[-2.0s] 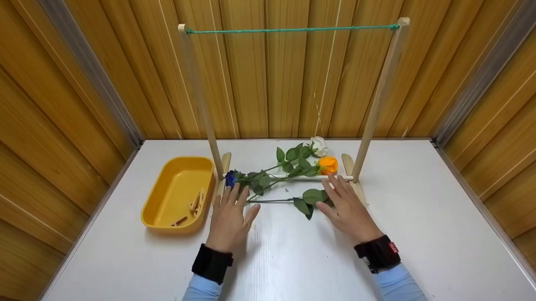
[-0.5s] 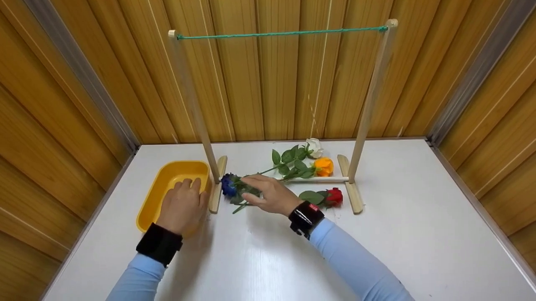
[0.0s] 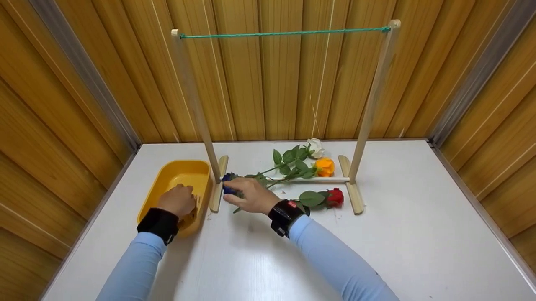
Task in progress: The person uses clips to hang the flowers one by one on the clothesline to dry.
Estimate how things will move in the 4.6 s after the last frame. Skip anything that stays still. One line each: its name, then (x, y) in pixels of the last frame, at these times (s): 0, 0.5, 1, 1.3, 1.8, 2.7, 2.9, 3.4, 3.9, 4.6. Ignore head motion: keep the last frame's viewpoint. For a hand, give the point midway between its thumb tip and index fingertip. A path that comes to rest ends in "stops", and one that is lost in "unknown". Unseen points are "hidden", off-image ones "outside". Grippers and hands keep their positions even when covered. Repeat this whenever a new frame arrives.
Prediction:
beige clip with hook: hidden hidden hidden hidden (206, 178) (242, 178) (252, 182) (275, 192) (281, 197) (277, 195)
left hand: (197, 199) (196, 214) (197, 210) (196, 204) (210, 185) (244, 181) (252, 186) (275, 198) (285, 204) (283, 199)
right hand: (228, 193) (213, 201) (209, 206) (211, 204) (223, 193) (265, 177) (272, 181) (287, 191) (290, 194) (285, 199)

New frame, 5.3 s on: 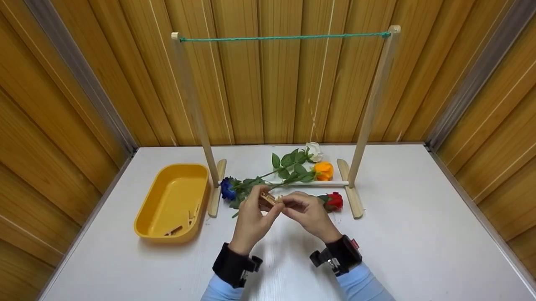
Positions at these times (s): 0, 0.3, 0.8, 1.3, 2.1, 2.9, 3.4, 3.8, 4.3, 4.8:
red rose with leafy stem: (324, 201) (324, 201) (324, 201) (324, 201) (324, 201) (307, 205) (309, 205) (318, 206) (329, 208) (321, 220)
beige clip with hook: (270, 199) (269, 198) (264, 195) (262, 194) stops
left hand: (282, 198) (280, 197) (274, 195) (273, 195) stops
right hand: (284, 208) (284, 208) (290, 203) (291, 194) (286, 205) (290, 212) (291, 212) (301, 213) (310, 214) (302, 225)

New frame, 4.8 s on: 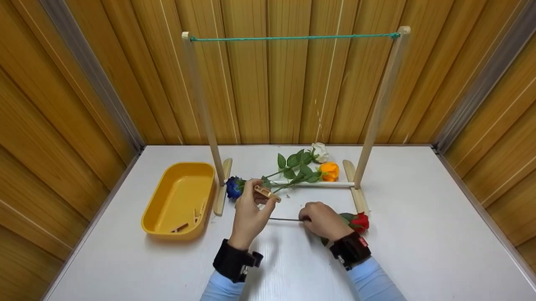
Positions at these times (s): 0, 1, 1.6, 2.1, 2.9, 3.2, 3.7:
red rose with leafy stem: (327, 221) (320, 225) (324, 224) (324, 214) (324, 190) (324, 185) (325, 171)
beige clip with hook: (265, 192) (264, 192) (263, 192) (260, 189) (271, 160) (279, 145) (295, 110)
left hand: (275, 192) (273, 192) (273, 192) (267, 190) (281, 161) (288, 146) (304, 113)
right hand: (307, 225) (314, 217) (311, 228) (311, 212) (321, 190) (323, 184) (326, 171)

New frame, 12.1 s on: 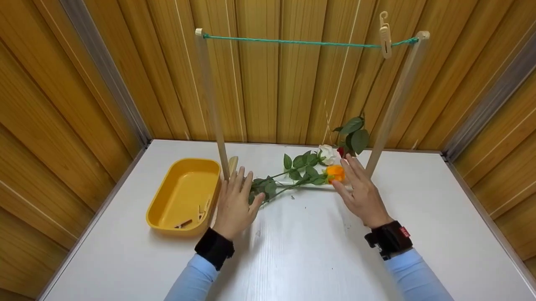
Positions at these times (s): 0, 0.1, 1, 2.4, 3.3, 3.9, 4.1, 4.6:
left hand: (262, 186) (261, 189) (244, 189) (211, 208) (208, 207) (209, 199) (212, 198) (210, 187)
right hand: (342, 174) (338, 177) (286, 187) (237, 209) (230, 214) stops

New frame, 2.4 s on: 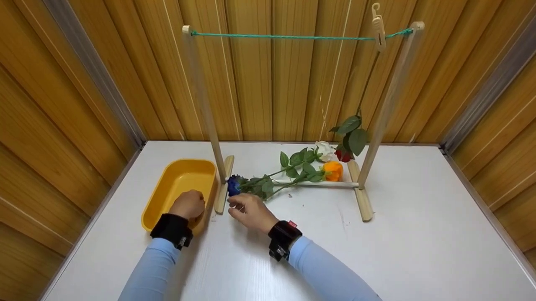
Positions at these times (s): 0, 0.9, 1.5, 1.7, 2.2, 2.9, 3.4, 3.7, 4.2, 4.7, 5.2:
beige clip with hook: hidden hidden hidden hidden hidden (199, 193) (198, 191) (198, 192) (206, 195) (203, 197) (214, 196)
left hand: (207, 209) (204, 209) (205, 200) (208, 199) (205, 188) (205, 188) (205, 193) (209, 196) (216, 195) (208, 192) (212, 191)
right hand: (233, 209) (227, 215) (229, 214) (230, 213) (231, 215) (232, 216) (232, 218) (226, 214) (219, 206) stops

